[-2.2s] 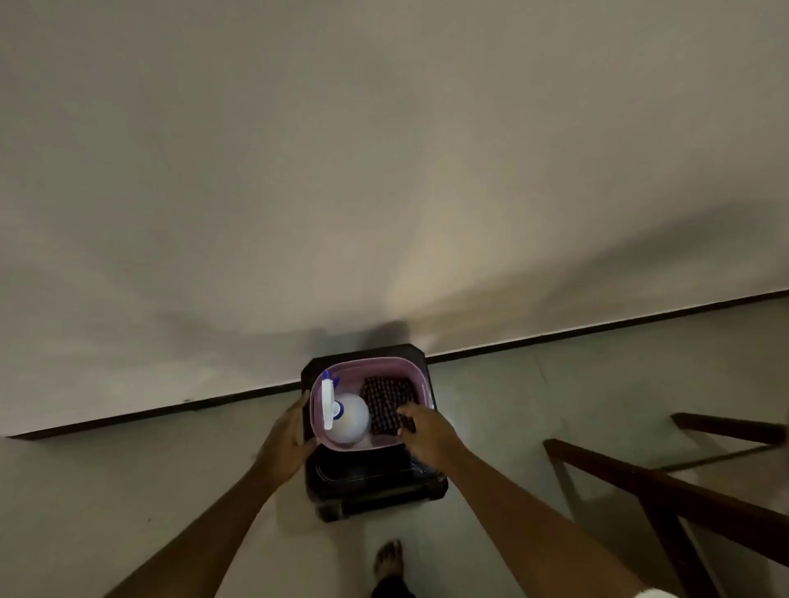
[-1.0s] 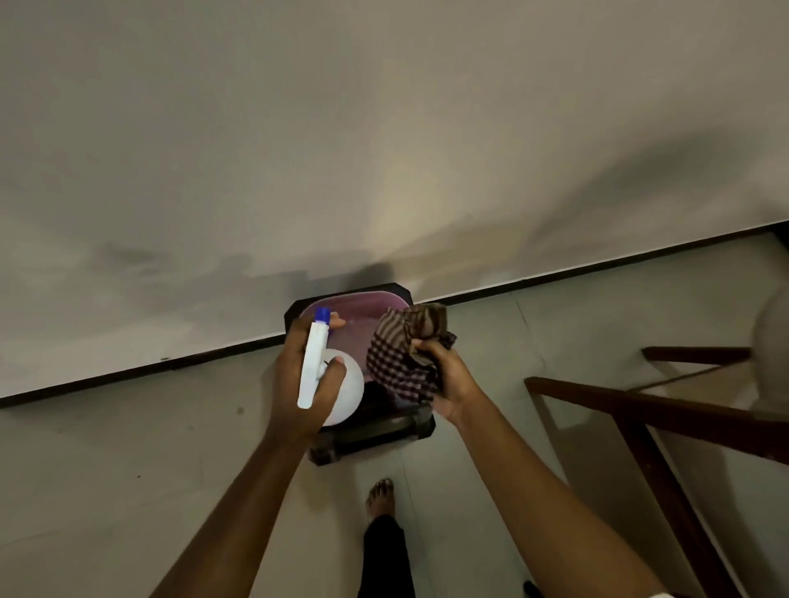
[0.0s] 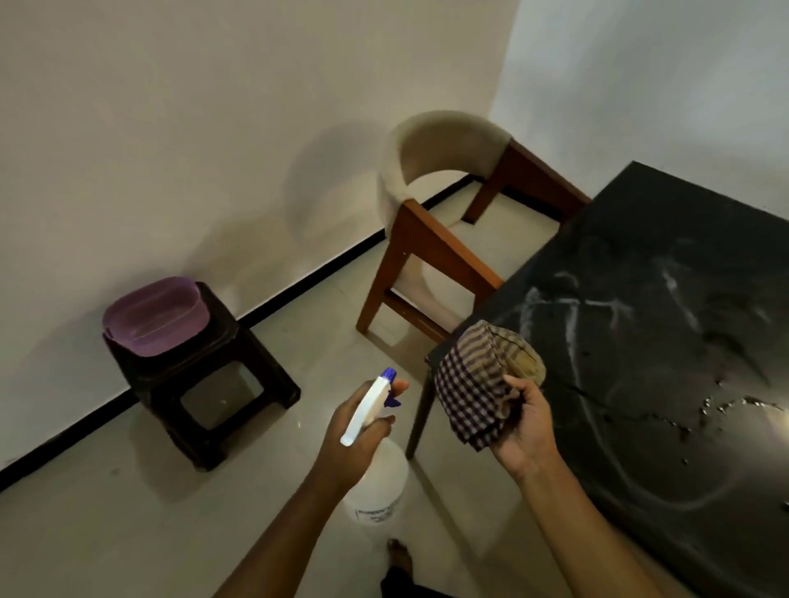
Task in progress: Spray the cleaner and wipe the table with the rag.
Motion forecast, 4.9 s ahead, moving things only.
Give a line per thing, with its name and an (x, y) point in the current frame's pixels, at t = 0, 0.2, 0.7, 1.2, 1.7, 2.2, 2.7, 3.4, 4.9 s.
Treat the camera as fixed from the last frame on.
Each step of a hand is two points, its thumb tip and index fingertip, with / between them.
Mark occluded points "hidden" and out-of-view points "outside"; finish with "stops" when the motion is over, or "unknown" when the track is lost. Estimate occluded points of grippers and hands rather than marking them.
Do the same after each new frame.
white spray bottle with blue nozzle: (375, 459) (412, 504) (475, 490) (481, 471) (446, 426) (435, 404) (449, 406) (465, 413) (512, 455)
checkered rag: (486, 381) (571, 419) (652, 384) (594, 326) (475, 336) (460, 341) (489, 325) (501, 372) (534, 373)
left hand: (391, 420)/(389, 382) (436, 453)/(431, 420) (479, 428)/(486, 417) (463, 428)/(471, 412) (431, 393)/(432, 378) (422, 377)/(423, 360) (440, 381)/(441, 361) (458, 388)/(452, 372) (499, 427)/(490, 405)
right hand: (500, 373)/(490, 360) (614, 418)/(581, 391) (664, 385)/(636, 366) (584, 347)/(582, 329) (458, 354)/(447, 327) (442, 356)/(431, 331) (471, 329)/(466, 304) (491, 397)/(478, 355) (524, 382)/(516, 345)

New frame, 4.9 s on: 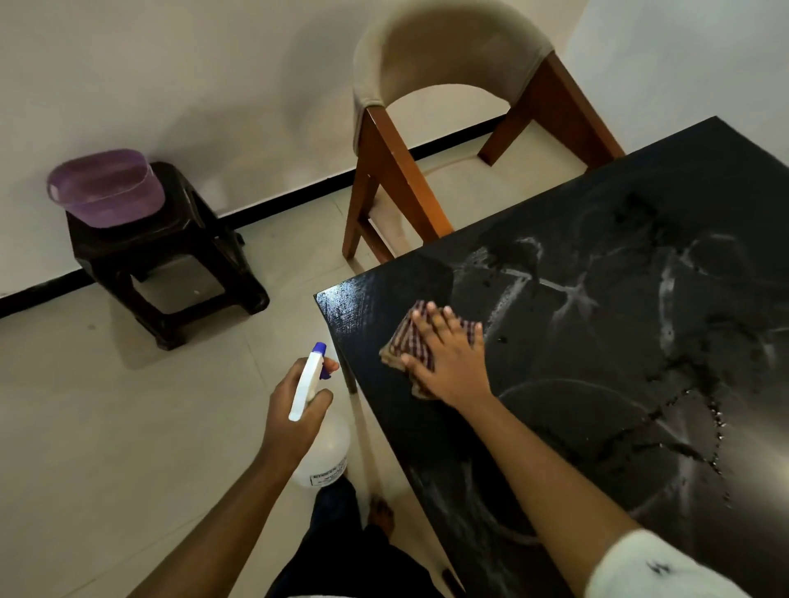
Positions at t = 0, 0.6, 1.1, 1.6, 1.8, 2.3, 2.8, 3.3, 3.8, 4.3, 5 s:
white spray bottle with blue nozzle: (317, 428) (325, 433) (338, 440) (335, 460) (334, 474) (336, 595) outside outside outside outside outside
checkered rag: (427, 346) (444, 339) (431, 426) (436, 463) (442, 404) (425, 506) outside outside (480, 567) (506, 584) (505, 575)
left hand: (331, 394)/(336, 367) (342, 400)/(344, 373) (350, 406)/(353, 380) (346, 422)/(348, 392) (345, 439)/(350, 408) (354, 551)/(360, 507) outside outside outside outside/(435, 589) outside/(435, 562)
right hand: (406, 352)/(419, 310) (422, 344)/(441, 305) (403, 451)/(412, 396) (410, 487)/(414, 434) (418, 416)/(426, 373) (418, 490)/(415, 458) outside/(705, 521) outside outside/(430, 576) outside/(462, 570) outside/(471, 535)

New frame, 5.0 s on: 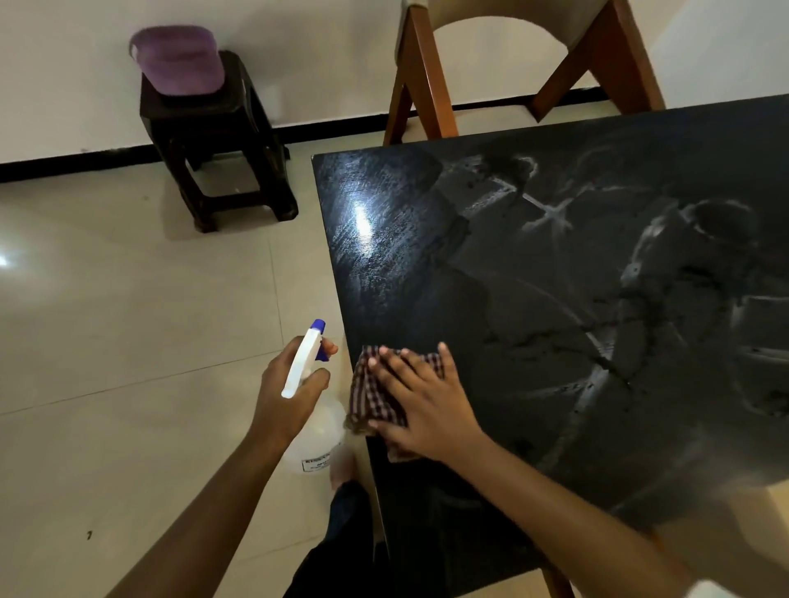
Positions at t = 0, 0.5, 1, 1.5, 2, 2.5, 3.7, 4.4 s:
white spray bottle with blue nozzle: (309, 411) (315, 394) (311, 414) (316, 438) (319, 483) (324, 552) outside outside
checkered rag: (394, 397) (392, 354) (452, 326) (475, 335) (427, 398) (386, 448) (393, 563) (435, 561)
left hand: (322, 373)/(332, 350) (327, 362)/(337, 339) (325, 376)/(331, 352) (328, 399)/(335, 371) (330, 439)/(339, 410) (331, 508)/(338, 471) outside outside
right hand: (372, 418)/(378, 364) (370, 386)/(377, 326) (424, 334)/(447, 300) (450, 341)/(472, 310) (409, 414)/(424, 365) (368, 475)/(365, 432) outside/(353, 553) outside/(419, 518)

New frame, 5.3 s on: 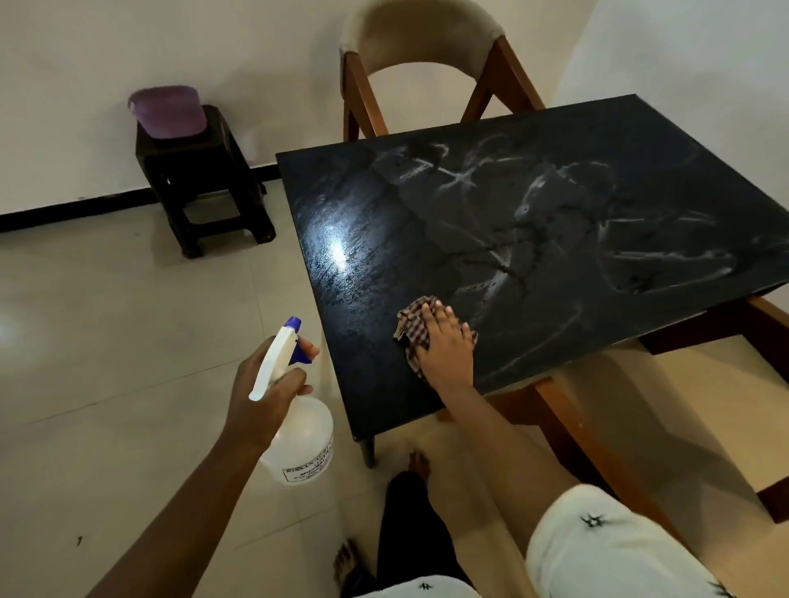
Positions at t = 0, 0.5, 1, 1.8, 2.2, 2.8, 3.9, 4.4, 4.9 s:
white spray bottle with blue nozzle: (291, 415) (326, 310) (342, 279) (358, 183) (348, 193) (339, 151) stops
checkered rag: (430, 334) (438, 303) (422, 309) (473, 171) (448, 142) (374, 154) (411, 138) (395, 172) (389, 194)
left hand: (301, 372)/(313, 347) (330, 276)/(339, 256) (342, 248)/(348, 230) (377, 145)/(383, 148) (366, 152)/(367, 155) (344, 139)/(343, 113) (343, 128)/(336, 117) (342, 128)/(339, 120) (343, 127)/(337, 128)
right hand: (418, 341)/(428, 304) (426, 317)/(432, 281) (414, 324)/(410, 297) (475, 154)/(465, 153) (452, 118)/(451, 123) (367, 160)/(368, 137) (397, 143)/(404, 127) (387, 171)/(391, 154) (375, 200)/(374, 178)

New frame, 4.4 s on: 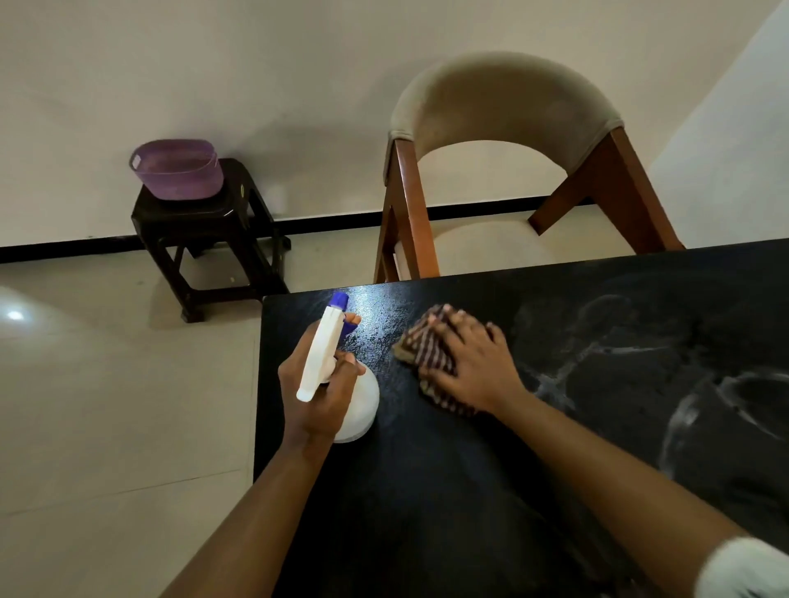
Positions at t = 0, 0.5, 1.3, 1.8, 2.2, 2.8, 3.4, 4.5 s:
white spray bottle with blue nozzle: (339, 381) (340, 384) (342, 385) (344, 389) (367, 490) outside outside outside
checkered rag: (439, 358) (424, 406) (509, 373) (491, 448) (479, 539) (511, 554) (567, 536) outside
left hand: (349, 352)/(349, 321) (351, 351)/(346, 322) (343, 356)/(347, 324) (347, 358)/(353, 322) (375, 433)/(388, 392) outside outside outside
right hand: (426, 363)/(436, 318) (398, 420)/(403, 367) (485, 371)/(512, 335) (474, 465)/(486, 407) (457, 573)/(464, 494) (484, 596)/(496, 520) (538, 560)/(551, 488) outside

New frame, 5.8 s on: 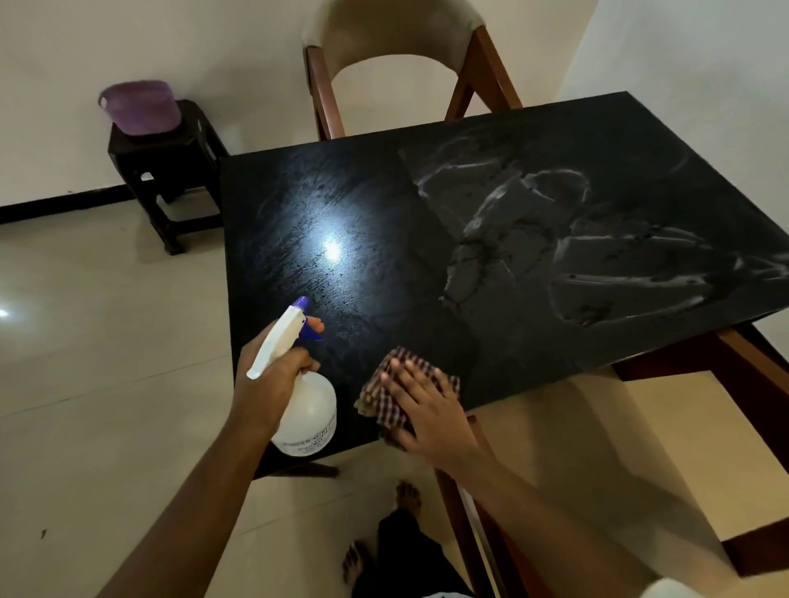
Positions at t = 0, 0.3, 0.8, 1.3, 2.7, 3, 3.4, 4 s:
white spray bottle with blue nozzle: (296, 388) (320, 353) (338, 338) (336, 336) (315, 360) (318, 360) (325, 358) (369, 202)
checkered rag: (404, 392) (455, 331) (483, 344) (449, 312) (401, 367) (466, 361) (431, 426) (506, 181)
left hand: (309, 357)/(324, 329) (331, 327)/(341, 297) (344, 319)/(358, 287) (344, 316)/(351, 292) (338, 342)/(329, 300) (347, 350)/(329, 303) (351, 343)/(337, 292) (393, 164)/(399, 157)
right hand: (391, 426)/(387, 376) (438, 343)/(448, 305) (469, 354)/(475, 315) (439, 321)/(440, 285) (402, 397)/(380, 359) (446, 378)/(456, 336) (434, 418)/(427, 388) (515, 163)/(499, 163)

